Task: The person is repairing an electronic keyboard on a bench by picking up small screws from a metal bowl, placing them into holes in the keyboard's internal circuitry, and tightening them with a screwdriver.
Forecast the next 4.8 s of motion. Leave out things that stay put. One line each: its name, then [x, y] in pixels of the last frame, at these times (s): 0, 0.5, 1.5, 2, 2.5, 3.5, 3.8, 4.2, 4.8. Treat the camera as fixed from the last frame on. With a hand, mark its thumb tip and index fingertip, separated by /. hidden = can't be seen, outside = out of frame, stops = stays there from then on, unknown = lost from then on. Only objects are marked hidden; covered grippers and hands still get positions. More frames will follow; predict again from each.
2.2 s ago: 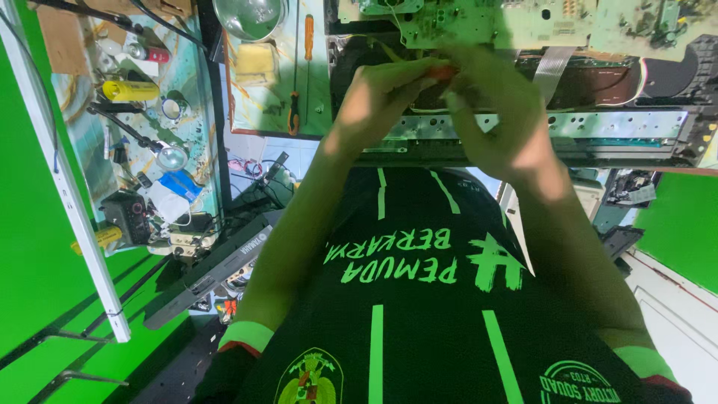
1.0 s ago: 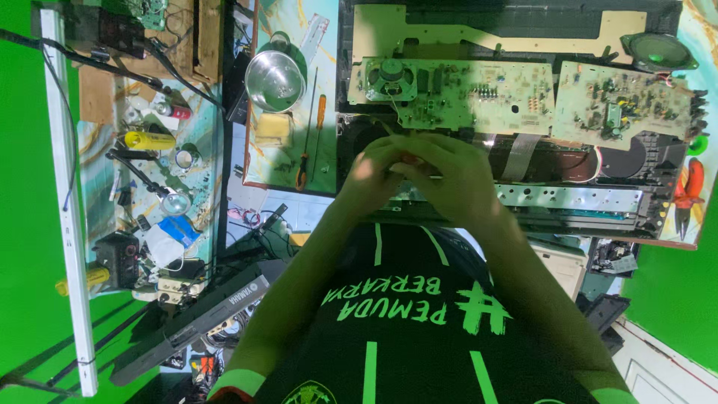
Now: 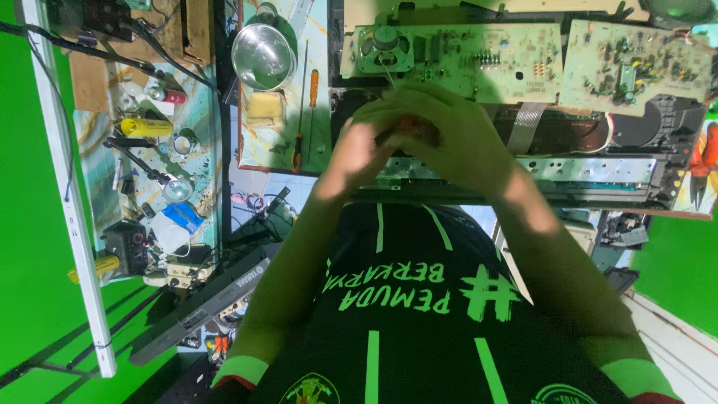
long orange-handled screwdriver: [408, 122] [411, 127] [410, 116] [415, 112] [412, 121] [387, 109] [317, 109] [336, 155] [337, 153]
left hand: [407, 137]/[412, 118] [406, 143]/[411, 133] [405, 127]/[412, 106] [409, 124]/[413, 106] [411, 128]/[415, 126] [395, 120]/[400, 116] [321, 107]/[332, 108] [325, 140]/[337, 140] [330, 143]/[340, 141]
right hand: [400, 134]/[397, 111] [393, 125]/[401, 111] [406, 121]/[412, 110] [409, 115]/[409, 103] [416, 128]/[405, 112] [435, 126]/[444, 90] [416, 155]/[416, 132] [413, 150]/[407, 126] [410, 156]/[411, 145]

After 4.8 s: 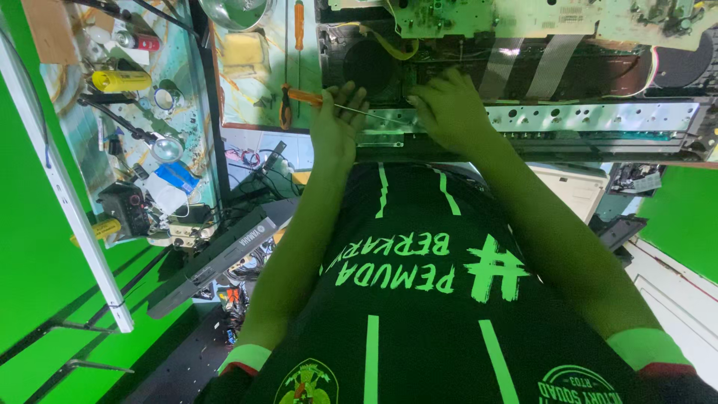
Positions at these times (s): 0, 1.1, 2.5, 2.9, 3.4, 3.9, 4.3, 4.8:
long orange-handled screwdriver: [332, 104] hidden hidden hidden hidden hidden [373, 128] [373, 128]
left hand: [323, 92]/[335, 90] [397, 104]/[400, 72] [406, 93]/[401, 68] [404, 100]/[399, 69] [379, 126]/[378, 118] [363, 139]/[362, 123] [335, 179]/[326, 148] [326, 211]/[329, 203]
right hand: [414, 105]/[415, 92] [445, 136]/[430, 119] [436, 139]/[432, 124] [443, 132]/[442, 121] [448, 129]/[457, 126] [477, 143]/[478, 122] [465, 180]/[476, 166] [478, 236]/[479, 236]

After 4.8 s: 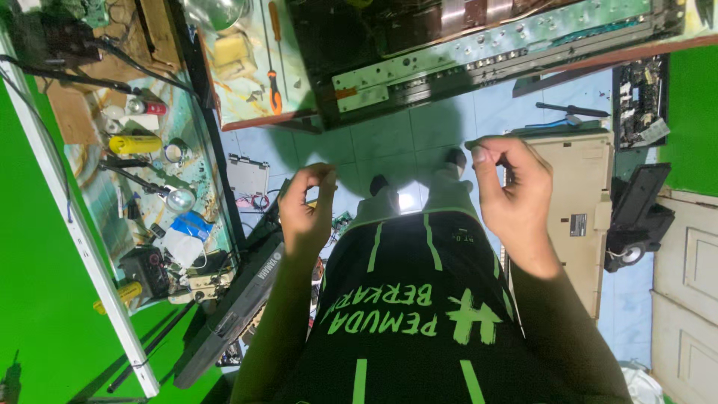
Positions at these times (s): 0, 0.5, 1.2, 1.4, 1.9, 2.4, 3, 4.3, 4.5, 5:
blue toothbrush: hidden hidden hidden hidden hidden hidden hidden [434, 41] [408, 52] hidden
left hand: [327, 175]/[329, 169] [421, 134]/[415, 144] [432, 116]/[430, 106] [401, 101]/[397, 97] [367, 90]/[364, 87] [397, 86]/[391, 89] [489, 60]/[485, 52] [361, 71]/[363, 52] [352, 86]/[359, 40] [363, 93]/[358, 50]
right hand: [481, 149]/[482, 149] [584, 120]/[575, 119] [560, 85]/[558, 86] [506, 65]/[508, 61] [440, 62]/[444, 58] [459, 48]/[466, 49] [570, 43]/[575, 38] [476, 56]/[451, 28] [447, 79]/[425, 45] [424, 105]/[407, 64]

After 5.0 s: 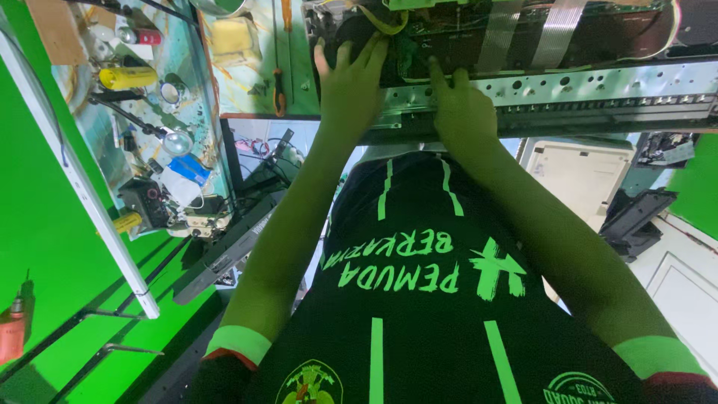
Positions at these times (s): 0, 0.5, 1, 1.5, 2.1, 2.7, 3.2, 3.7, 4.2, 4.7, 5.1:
blue toothbrush: hidden hidden hidden [423, 71] [424, 68] [413, 53] [418, 69] [419, 52] [424, 49] [414, 43] [411, 47]
left hand: [379, 85]/[381, 38] [376, 86]/[378, 40] [389, 85]/[375, 35] [373, 91]/[378, 38] [375, 87]/[379, 35] [389, 77]/[375, 50] [390, 81]/[385, 45] [387, 85]/[382, 46] [390, 81]/[384, 44] [392, 78]/[385, 42] [396, 79]/[386, 39]
right hand: [442, 113]/[434, 64] [444, 118]/[434, 69] [438, 114]/[423, 62] [454, 113]/[438, 74] [462, 107]/[442, 67] [443, 110]/[427, 56] [443, 113]/[430, 66] [444, 98]/[428, 54] [449, 93]/[437, 49] [440, 94]/[430, 51] [429, 104]/[424, 52]

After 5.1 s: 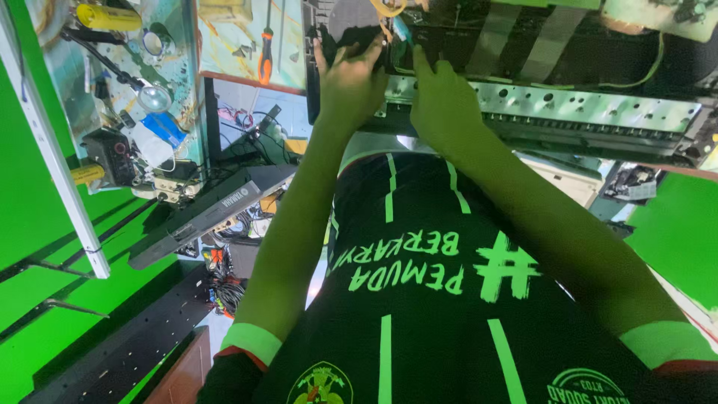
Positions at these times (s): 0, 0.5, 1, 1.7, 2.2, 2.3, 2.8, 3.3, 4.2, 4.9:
blue toothbrush: [408, 39] [409, 22] [419, 17] [420, 15] [421, 13] [419, 22] [412, 64] [408, 63] hidden hidden
left hand: [389, 69]/[385, 26] [388, 66]/[387, 27] [389, 68]/[388, 22] [392, 67]/[387, 21] [392, 67]/[385, 22] [392, 71]/[385, 26] [382, 67]/[382, 25] [380, 63]/[380, 20] [417, 66]/[416, 38] [420, 58]/[430, 11]
right hand: [418, 100]/[421, 46] [406, 65]/[413, 43] [424, 83]/[427, 24] [431, 77]/[436, 11] [431, 65]/[431, 5] [433, 75]/[441, 15] [428, 109]/[426, 70] [427, 107]/[425, 73] [458, 79]/[462, 61] [438, 31]/[444, 33]

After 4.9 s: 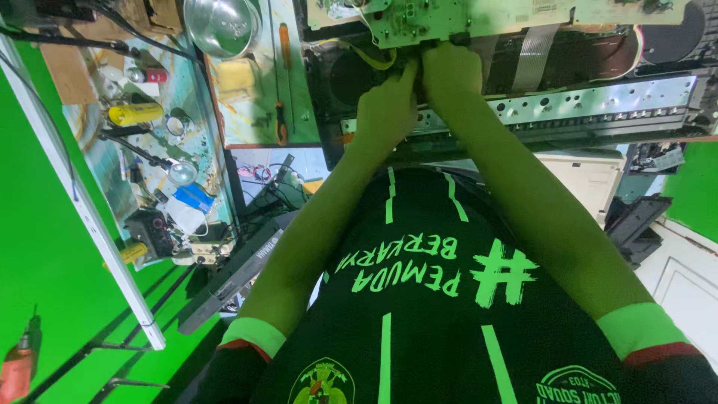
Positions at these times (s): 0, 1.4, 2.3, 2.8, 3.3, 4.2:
left hand: [416, 90]/[416, 50] [426, 90]/[430, 81] [342, 104]/[345, 98] [339, 91]/[342, 82] [338, 95]/[343, 85] [328, 83]/[342, 79]
right hand: [427, 64]/[432, 65] [442, 102]/[439, 90] [370, 103]/[372, 95] [357, 69]/[359, 76] [375, 69]/[378, 73] [376, 61]/[376, 63]

